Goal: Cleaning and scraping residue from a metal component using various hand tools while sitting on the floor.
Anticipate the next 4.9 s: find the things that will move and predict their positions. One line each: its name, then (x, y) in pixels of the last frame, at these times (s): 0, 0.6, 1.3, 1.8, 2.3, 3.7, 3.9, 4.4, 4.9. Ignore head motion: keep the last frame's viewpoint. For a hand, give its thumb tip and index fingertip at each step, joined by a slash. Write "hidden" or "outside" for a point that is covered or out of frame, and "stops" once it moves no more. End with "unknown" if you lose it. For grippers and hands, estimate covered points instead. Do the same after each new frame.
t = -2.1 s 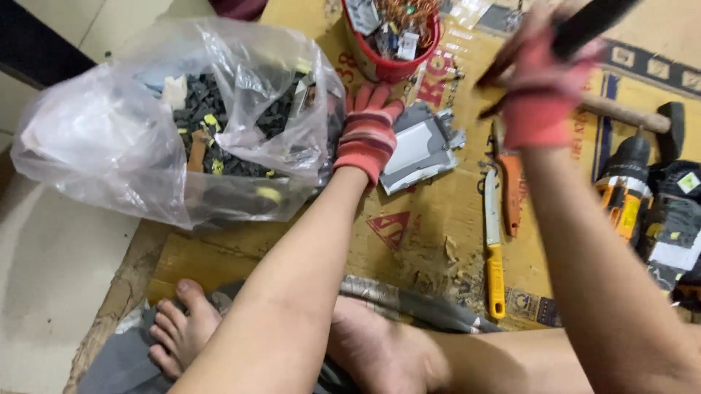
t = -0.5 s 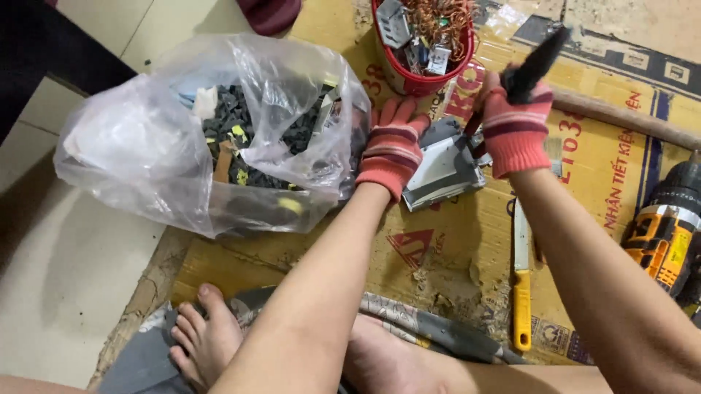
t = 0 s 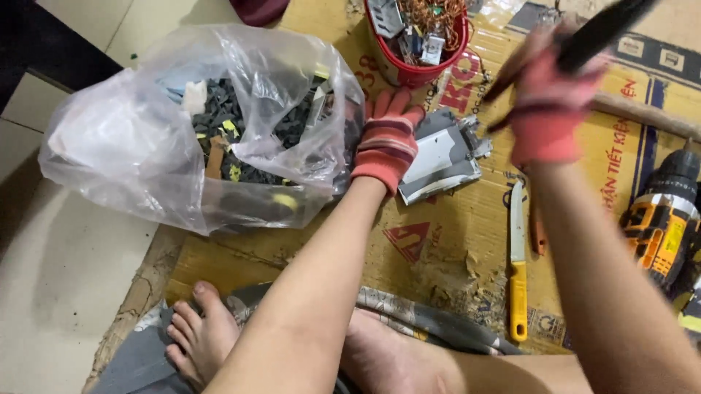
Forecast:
red and black pliers: (564, 57) (584, 52) (586, 19) (606, 143) (620, 262) (599, 197) (573, 202) (580, 218) (580, 218)
gray coated metal plate: (438, 156) (438, 156) (438, 156) (438, 156) (454, 162) (451, 165) (442, 159) (444, 163) (457, 193)
yellow-handled knife: (517, 263) (517, 263) (517, 263) (517, 263) (517, 263) (517, 263) (517, 263) (524, 233) (495, 232)
left hand: (409, 130)/(425, 112) (404, 130)/(419, 112) (406, 125)/(421, 108) (416, 125)/(424, 106) (463, 142)/(451, 131) (414, 180)/(405, 176) (411, 175)/(404, 173) (431, 187)/(395, 177) (415, 206)/(408, 196)
right hand: (531, 37)/(533, 47) (549, 35)/(558, 43) outside/(557, 17) (591, 114)/(608, 135) (662, 247)/(622, 261) (572, 210)/(584, 215) (570, 221)/(581, 222) (525, 284)/(535, 268) (596, 343)/(602, 310)

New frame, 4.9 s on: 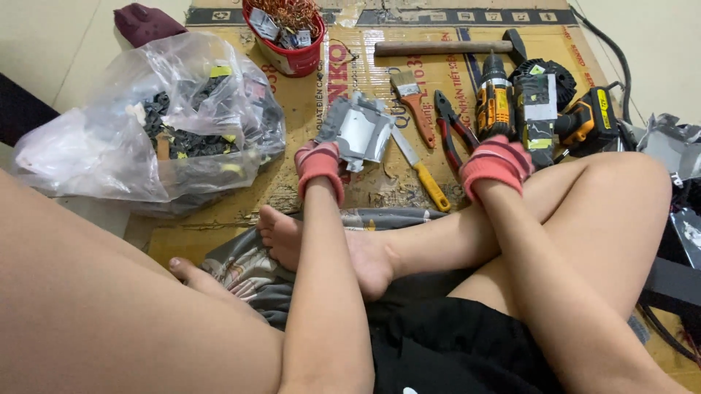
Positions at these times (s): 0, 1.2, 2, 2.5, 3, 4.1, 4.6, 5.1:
gray coated metal plate: (356, 130) (356, 148) stops
small thin metal scraper: hidden (392, 164) (383, 168) (377, 162) (381, 162) hidden hidden (406, 93)
thin curved gray strip: hidden hidden hidden hidden hidden (341, 129) (349, 119) (368, 90)
left hand: (330, 145)/(326, 144) (352, 131)/(332, 111) (355, 134)/(335, 115) (354, 135)/(336, 115) (354, 137)/(335, 116) (354, 141)/(335, 121) (355, 135)/(339, 128) (357, 142)/(332, 119)
right hand: (441, 154)/(441, 140) (403, 184)/(399, 161) (383, 175)/(380, 173) (374, 166)/(373, 162) (380, 155)/(382, 151) (351, 120)/(356, 117) (343, 99)/(352, 98) (404, 103)/(411, 101)

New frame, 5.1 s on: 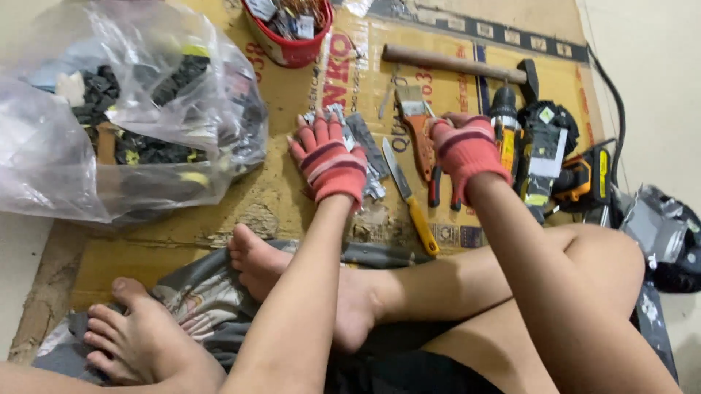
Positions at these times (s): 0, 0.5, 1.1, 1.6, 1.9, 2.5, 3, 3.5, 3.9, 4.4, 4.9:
small thin metal scraper: (430, 112) (397, 179) (395, 181) (386, 175) (383, 168) (373, 163) (365, 156) (355, 142) hidden hidden hidden
long thick gray strip: hidden hidden hidden hidden hidden hidden hidden (352, 127) (349, 126) (327, 70) (333, 66)
right hand: (432, 130)/(435, 125) (403, 187)/(398, 181) (401, 185)/(395, 179) (396, 186)/(392, 182) (391, 175)/(386, 176) (382, 183)/(375, 169) (376, 178)/(374, 166) (363, 174)/(366, 164) (360, 168)/(366, 159) (341, 91)/(346, 88) (406, 166)/(402, 152)

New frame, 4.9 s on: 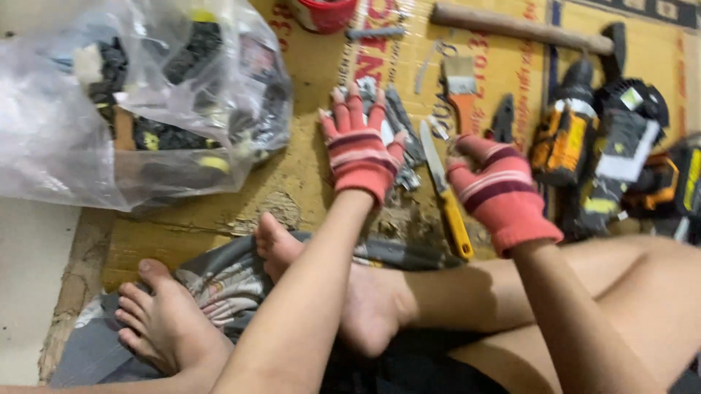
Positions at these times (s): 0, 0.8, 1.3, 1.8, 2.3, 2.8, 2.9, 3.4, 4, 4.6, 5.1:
gray coated metal plate: (384, 134) (404, 144) (404, 139) (390, 137) (395, 136) (390, 135) (390, 138) (387, 134) (385, 138) stops
small thin metal scraper: hidden (439, 164) (433, 162) (427, 174) (426, 154) (417, 154) (412, 140) (390, 74) (415, 174) hidden hidden
left hand: (402, 139)/(381, 95) (434, 178)/(391, 101) (425, 171)/(390, 101) (418, 174)/(376, 100) (416, 172)/(379, 101) (412, 168)/(376, 101) (411, 169)/(376, 100) (412, 173)/(375, 100) (407, 171)/(372, 101) (399, 159)/(374, 104) (404, 152)/(376, 105)
right hand: (454, 165)/(452, 144) (449, 197)/(444, 183) (436, 192)/(434, 180) (430, 178)/(426, 164) (433, 173)/(426, 161) (418, 169)/(416, 154) (416, 171)/(414, 156) (393, 114)/(393, 95) (418, 175)/(411, 157) (413, 156)/(415, 145) (410, 137)/(416, 139)

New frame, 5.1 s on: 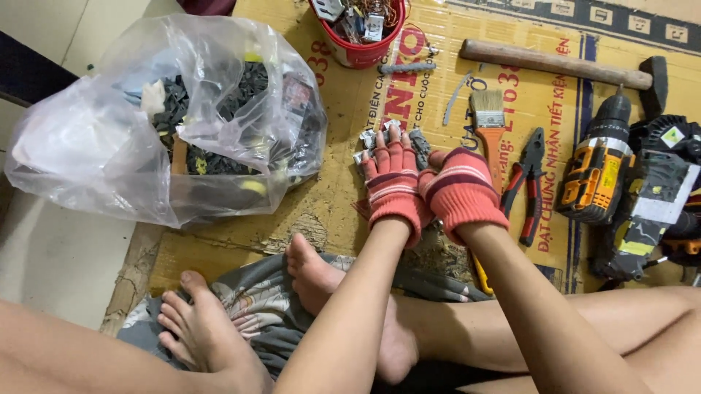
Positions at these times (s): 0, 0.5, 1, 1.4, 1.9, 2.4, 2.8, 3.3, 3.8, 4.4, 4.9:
gray coated metal plate: (410, 169) (409, 172) (426, 170) (426, 173) (417, 171) (417, 177) (421, 178) stops
small thin metal scraper: hidden hidden hidden (457, 174) (446, 151) (478, 207) (470, 222) (468, 220) (456, 212) (462, 222) (458, 215)
short gray strip: (419, 147) (424, 147) (437, 122) stops
left hand: (431, 178)/(404, 133) (441, 184)/(410, 136) (446, 199)/(414, 138) (448, 204)/(412, 136) (444, 200)/(409, 137) (449, 212)/(400, 136) (448, 214)/(409, 140) (449, 211)/(411, 138) (445, 210)/(416, 137) (448, 215)/(412, 136) (444, 210)/(411, 134)
right hand: (437, 165)/(443, 167) (447, 140)/(452, 157) (482, 144)/(478, 161) (465, 204)/(463, 190) (450, 176)/(451, 164) (499, 240)/(486, 211) (487, 253)/(477, 234) (489, 256)/(476, 235) (469, 243)/(461, 223) (476, 252)/(469, 234) (467, 240)/(459, 231)

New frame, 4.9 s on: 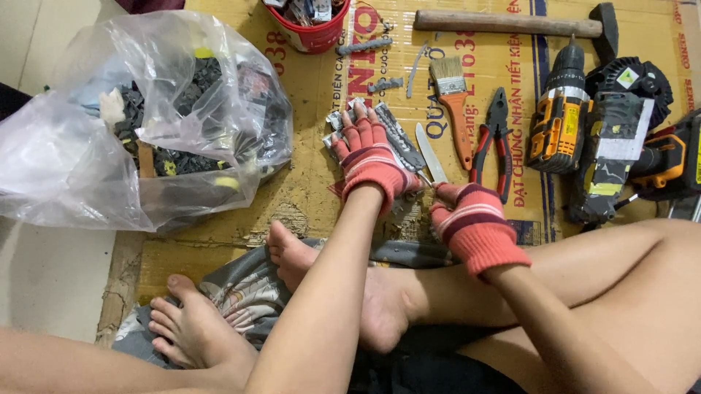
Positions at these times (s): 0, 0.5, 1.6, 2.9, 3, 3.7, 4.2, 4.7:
small thin metal scraper: (428, 182) hidden (408, 172) (437, 186) stops
left hand: (413, 178)/(369, 107) (409, 163)/(372, 110) (404, 169)/(367, 114) (419, 187)/(369, 111) stops
right hand: (440, 205)/(433, 197) (417, 173)/(416, 161) (417, 181)/(409, 169) (454, 215)/(445, 200) (454, 216)/(445, 201) (451, 218)/(443, 202) (451, 217)/(443, 202) (444, 213)/(439, 199)

